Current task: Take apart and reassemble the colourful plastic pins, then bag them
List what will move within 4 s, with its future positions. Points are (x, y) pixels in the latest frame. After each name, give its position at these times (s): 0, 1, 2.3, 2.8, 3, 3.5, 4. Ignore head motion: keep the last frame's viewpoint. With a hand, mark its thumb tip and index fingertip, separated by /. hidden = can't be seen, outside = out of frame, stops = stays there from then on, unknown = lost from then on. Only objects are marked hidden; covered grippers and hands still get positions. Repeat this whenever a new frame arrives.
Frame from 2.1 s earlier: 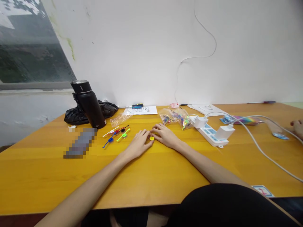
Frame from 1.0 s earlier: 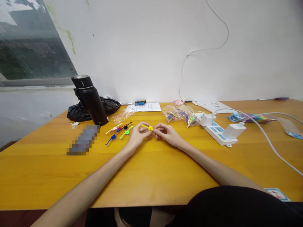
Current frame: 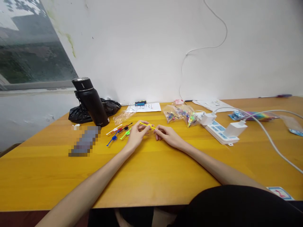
yellow plastic pin: (149, 126) (160, 127) (143, 117) (135, 123) stops
yellow round pin cap: (150, 126) (160, 127) (143, 117) (135, 123) stops
left hand: (152, 125)/(148, 125) (155, 130)/(156, 136) (144, 121)/(145, 124) (138, 125)/(139, 124) (138, 125)/(138, 125) (138, 125)/(137, 126) (154, 133)/(155, 135)
right hand: (154, 130)/(155, 135) (165, 119)/(167, 127) (160, 122)/(157, 130) (160, 123)/(157, 130) (160, 123)/(157, 131) (159, 124)/(157, 131) (158, 126)/(157, 132)

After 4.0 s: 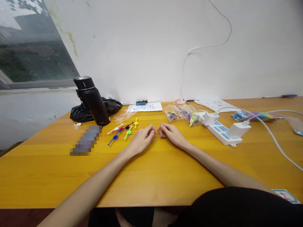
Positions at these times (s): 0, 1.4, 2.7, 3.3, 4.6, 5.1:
clear plastic bag: (125, 117) (125, 117) (130, 107) (159, 115) (156, 123) (156, 125)
left hand: (156, 133)/(156, 135) (153, 135)/(157, 136) (131, 118)/(128, 110) (142, 124)/(147, 112) (149, 124)/(151, 116) (148, 125)/(149, 118)
right hand: (160, 126)/(158, 132) (164, 134)/(169, 140) (165, 134)/(169, 140) (174, 120)/(171, 121) (165, 137)/(156, 129) (165, 136)/(154, 133)

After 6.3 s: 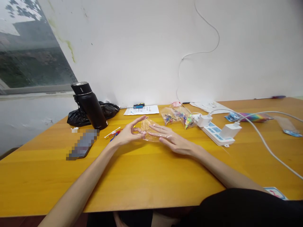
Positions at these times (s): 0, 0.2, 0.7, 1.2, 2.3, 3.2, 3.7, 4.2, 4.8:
green plastic pin: (125, 136) (125, 136) (125, 136) (125, 136) (125, 136) (125, 136) (125, 136) (125, 136) (136, 128)
clear plastic bag: (151, 130) (153, 129) (152, 130) (152, 129) (147, 130) (152, 134) (156, 134) (125, 109) (131, 113)
left hand: (146, 135)/(147, 116) (144, 132)/(146, 118) (145, 133)/(146, 119) (147, 133)/(146, 115) (142, 136)/(143, 119) (151, 142)/(152, 127) (151, 139)/(153, 125) (130, 117)/(122, 106) (133, 120)/(126, 108)
right hand: (160, 140)/(149, 132) (160, 140)/(149, 133) (159, 142)/(149, 133) (160, 139)/(150, 132) (160, 137)/(150, 131) (159, 143)/(151, 141) (170, 128)/(166, 132) (141, 142)/(134, 139) (129, 143)/(126, 143)

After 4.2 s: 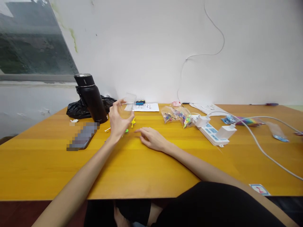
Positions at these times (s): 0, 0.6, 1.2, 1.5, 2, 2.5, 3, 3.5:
green plastic pin: (126, 131) (138, 124) (150, 117) (168, 105) (160, 118) (146, 134) hidden hidden
clear plastic bag: (128, 104) (133, 109) (138, 114) (150, 122) (152, 125) (152, 129) (128, 111) (134, 110)
left hand: (132, 113)/(125, 101) (135, 116)/(129, 104) (140, 120)/(135, 106) (148, 128)/(147, 114) (150, 131)/(149, 116) (151, 133)/(151, 118) (133, 112)/(127, 105) (137, 117)/(131, 107)
right hand: (141, 137)/(135, 134) (129, 138)/(126, 138) (156, 117)/(153, 117) (178, 107)/(174, 104) (168, 114)/(164, 115) (162, 120)/(155, 119) (146, 137)/(141, 132) (132, 128)/(131, 129)

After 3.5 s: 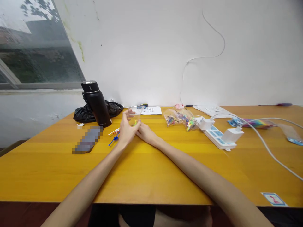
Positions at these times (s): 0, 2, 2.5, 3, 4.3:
blue plastic pin: (116, 138) (116, 138) (116, 134) (116, 130) (143, 124)
clear plastic bag: (135, 113) hidden (152, 125) (153, 121) (143, 126)
right hand: (134, 131)/(133, 132) (125, 135)/(119, 140) unknown

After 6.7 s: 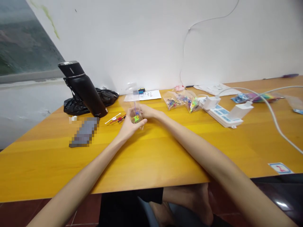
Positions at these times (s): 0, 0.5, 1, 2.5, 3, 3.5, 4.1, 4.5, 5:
yellow plastic pin: (137, 117) (139, 120) (140, 124) (135, 117) (135, 117) (136, 118) (140, 122) stops
green plastic pin: (136, 119) (139, 121) (141, 124) (135, 119) (135, 118) (135, 119) (142, 123) stops
blue plastic pin: (137, 113) (141, 116) (142, 119) (135, 113) (135, 112) (136, 113) (145, 118) stops
black plastic pin: (125, 117) (134, 103) (149, 82) (135, 114) (134, 114) (135, 115) (147, 120) stops
red plastic pin: (120, 119) (120, 119) (120, 119) (120, 119) (120, 119) (129, 106) (154, 70) (166, 88) (150, 107)
clear plastic bag: (134, 104) (140, 110) (143, 112) (134, 103) (133, 104) (132, 107) (150, 113) stops
left hand: (146, 119)/(139, 109) (149, 122)/(142, 110) (149, 124)/(143, 115) (143, 116)/(137, 109) (143, 116)/(137, 108) (144, 117)/(137, 109) (150, 127)/(142, 114) stops

